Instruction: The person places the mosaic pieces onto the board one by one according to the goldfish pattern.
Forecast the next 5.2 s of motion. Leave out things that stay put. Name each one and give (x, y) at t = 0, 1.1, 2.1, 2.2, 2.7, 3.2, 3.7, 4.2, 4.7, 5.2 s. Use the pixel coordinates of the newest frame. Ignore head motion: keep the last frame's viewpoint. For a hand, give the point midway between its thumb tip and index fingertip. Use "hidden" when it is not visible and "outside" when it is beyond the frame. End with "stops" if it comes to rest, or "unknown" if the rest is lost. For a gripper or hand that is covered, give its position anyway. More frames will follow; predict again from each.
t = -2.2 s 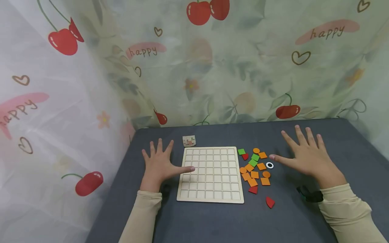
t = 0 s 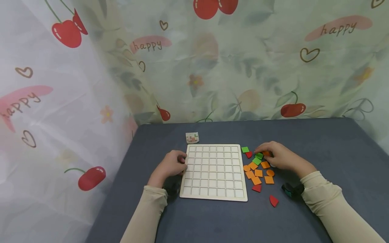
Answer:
green square tile: (259, 156) (261, 154) (236, 153) (235, 154) (233, 160) (235, 161) stops
right hand: (256, 154) (257, 154) (233, 153) (232, 153) (231, 159) (232, 160) (234, 160) (238, 156) (252, 152) (254, 158)

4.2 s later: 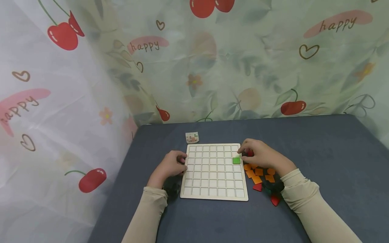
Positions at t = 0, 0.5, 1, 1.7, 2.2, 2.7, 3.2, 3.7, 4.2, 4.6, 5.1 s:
green square tile: (257, 160) (257, 160) (257, 160) (257, 160) (257, 159) (258, 157) (241, 154) (230, 158) (228, 159) stops
right hand: (238, 155) (252, 151) (254, 157) (253, 160) (253, 160) (253, 157) (238, 155) (227, 159) (225, 160) (228, 155) (239, 146)

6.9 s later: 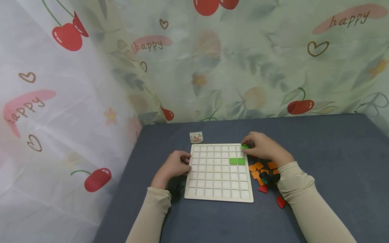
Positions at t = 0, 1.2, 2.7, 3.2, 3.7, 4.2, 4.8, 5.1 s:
green square tile: (245, 146) (232, 154) stops
orange square tile: (272, 166) (272, 166) (272, 166) (272, 166) (272, 166) (270, 164) (244, 162) (234, 165)
right hand: (240, 148) (229, 152) (257, 157) (269, 165) (268, 165) (266, 164) (243, 162) (232, 166)

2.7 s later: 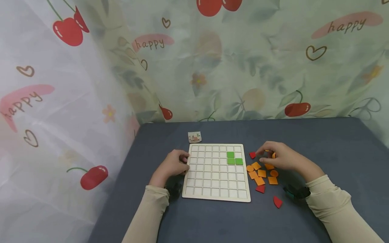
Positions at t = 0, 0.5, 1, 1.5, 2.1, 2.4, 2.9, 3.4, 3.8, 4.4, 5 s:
orange square tile: (269, 166) (269, 166) (269, 166) (268, 165) (243, 162) (232, 164) (223, 168) stops
right hand: (256, 157) (266, 165) (266, 165) (264, 164) (242, 162) (231, 166) (222, 168) (222, 168) (222, 168) (245, 164) (258, 173)

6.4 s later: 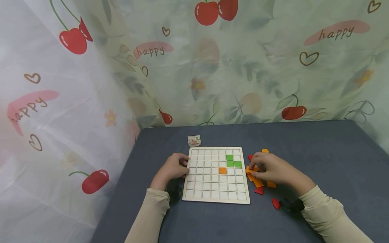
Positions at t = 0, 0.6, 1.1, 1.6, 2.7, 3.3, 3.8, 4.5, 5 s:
orange square tile: (249, 171) (229, 178) (223, 178) stops
right hand: (249, 172) (229, 178) (223, 179) (223, 179) (243, 175) (258, 180) (265, 183) stops

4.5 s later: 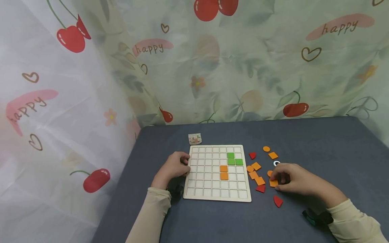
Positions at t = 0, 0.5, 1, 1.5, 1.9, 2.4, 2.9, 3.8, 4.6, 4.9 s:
orange square tile: (274, 183) (272, 182) (251, 178) (230, 181) (224, 184) stops
right hand: (269, 182) (267, 182) (249, 179) (229, 180) (224, 183) (223, 183) (224, 183) (223, 185) (238, 168) (252, 159)

